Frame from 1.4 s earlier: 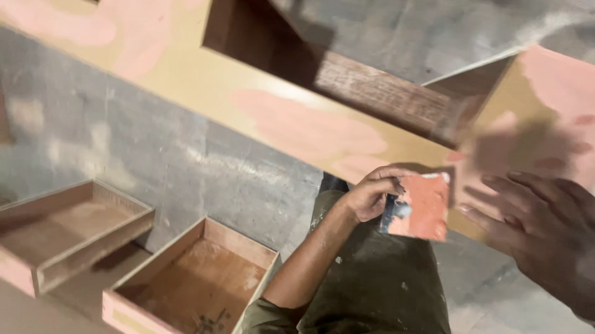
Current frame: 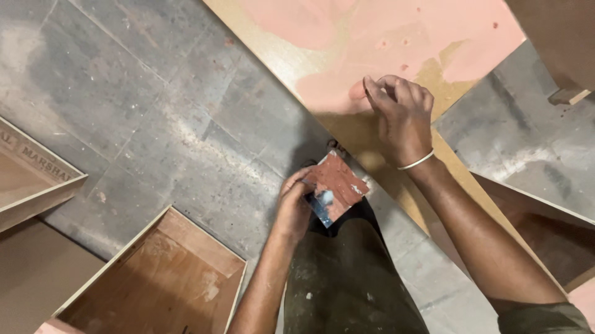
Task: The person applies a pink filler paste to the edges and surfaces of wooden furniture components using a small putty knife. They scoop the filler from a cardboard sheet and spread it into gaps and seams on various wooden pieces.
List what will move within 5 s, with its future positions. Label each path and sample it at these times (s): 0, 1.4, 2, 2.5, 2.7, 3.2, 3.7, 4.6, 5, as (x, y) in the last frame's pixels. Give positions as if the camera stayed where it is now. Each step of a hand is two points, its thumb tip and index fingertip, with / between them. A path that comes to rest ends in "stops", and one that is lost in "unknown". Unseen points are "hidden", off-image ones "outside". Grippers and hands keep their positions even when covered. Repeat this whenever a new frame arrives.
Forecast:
flat putty blade with pink filler: (333, 188) (336, 89) (347, 83) (351, 84) (347, 83) (337, 82) (336, 99) outside outside
left hand: (307, 182)/(316, 165) (309, 71)/(334, 62) (321, 61)/(341, 53) (329, 58)/(344, 50) (324, 60)/(341, 52) (311, 57)/(329, 48) (304, 79)/(316, 67) outside outside
right hand: (377, 106)/(362, 82) (412, 76)/(402, 43) (421, 52)/(410, 19) (461, 25)/outside (450, 30)/outside outside (430, 13)/outside outside outside

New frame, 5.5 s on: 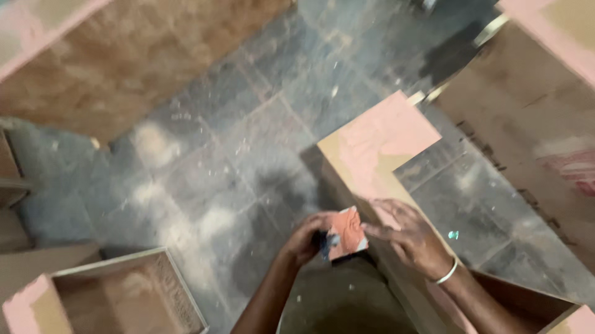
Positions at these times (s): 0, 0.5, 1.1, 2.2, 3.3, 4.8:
flat putty blade with pink filler: (345, 234) (335, 185) (331, 184) (342, 172) (346, 161) (373, 146)
left hand: (326, 222)/(338, 216) (319, 181)/(325, 174) (317, 180)/(325, 174) (330, 162)/(338, 160) (334, 153)/(343, 151) (360, 138)/(367, 135)
right hand: (392, 237)/(362, 226) (371, 167)/(363, 152) (357, 151)/(349, 138) (376, 144)/(370, 133) (382, 143)/(377, 130) (409, 155)/(385, 138)

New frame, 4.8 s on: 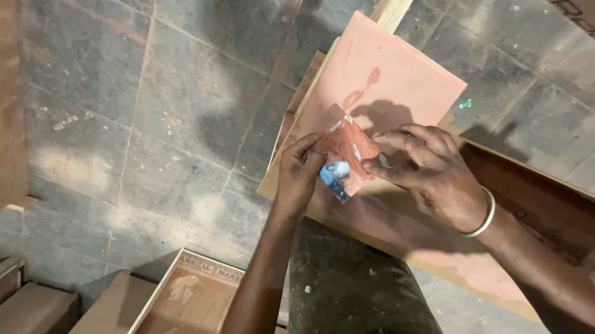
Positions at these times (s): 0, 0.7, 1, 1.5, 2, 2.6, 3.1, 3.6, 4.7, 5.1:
flat putty blade with pink filler: (349, 159) (333, 177) (320, 188) (191, 163) (128, 15) outside outside outside outside outside
left hand: (322, 154)/(331, 136) (303, 174)/(310, 156) (288, 181)/(301, 162) (161, 134)/(198, 114) outside outside outside outside outside outside
right hand: (422, 175)/(370, 174) (389, 75)/(379, 50) (397, 112)/(361, 85) (247, 223)/(98, 179) (131, 7)/outside outside outside outside outside outside

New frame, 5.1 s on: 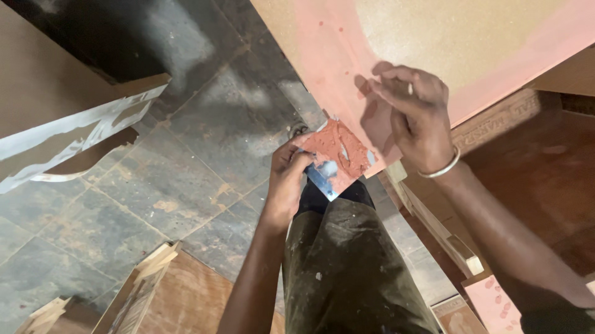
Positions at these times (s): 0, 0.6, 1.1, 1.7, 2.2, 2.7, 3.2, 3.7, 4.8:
flat putty blade with pink filler: (335, 158) (318, 147) (313, 146) (330, 152) (519, 113) outside outside outside outside
left hand: (310, 154)/(318, 135) (292, 146)/(297, 125) (290, 145)/(296, 125) (306, 149)/(313, 132) (497, 103)/(503, 86) outside outside outside outside
right hand: (392, 102)/(364, 86) (380, 94)/(349, 83) (379, 72)/(354, 38) (360, 98)/(340, 89) outside outside outside outside outside

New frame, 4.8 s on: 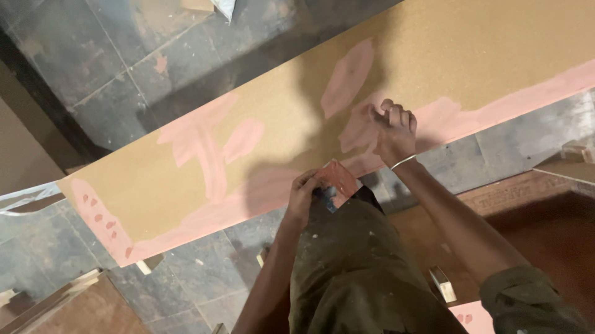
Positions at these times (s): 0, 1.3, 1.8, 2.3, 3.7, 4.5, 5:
flat putty blade with pink filler: (337, 185) (529, 113) outside outside outside outside outside
left hand: (318, 178)/(326, 176) (516, 92)/(522, 99) outside outside outside outside outside
right hand: (376, 143)/(373, 110) outside outside outside outside outside outside

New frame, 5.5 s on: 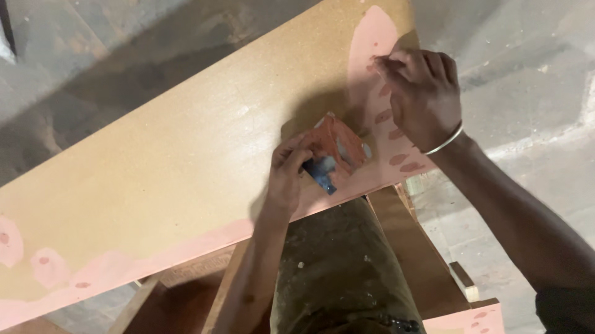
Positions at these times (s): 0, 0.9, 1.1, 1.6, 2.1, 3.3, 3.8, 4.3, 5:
flat putty blade with pink filler: (336, 153) (345, 174) (341, 186) (326, 212) (241, 296) outside outside outside outside
left hand: (307, 156)/(317, 137) (321, 169)/(332, 159) (318, 179)/(327, 169) (295, 215)/(307, 189) (212, 293)/(218, 270) outside outside outside outside
right hand: (397, 81)/(379, 62) (405, 73)/(376, 48) (408, 59)/(382, 36) (344, 202)/(303, 191) outside outside outside outside outside

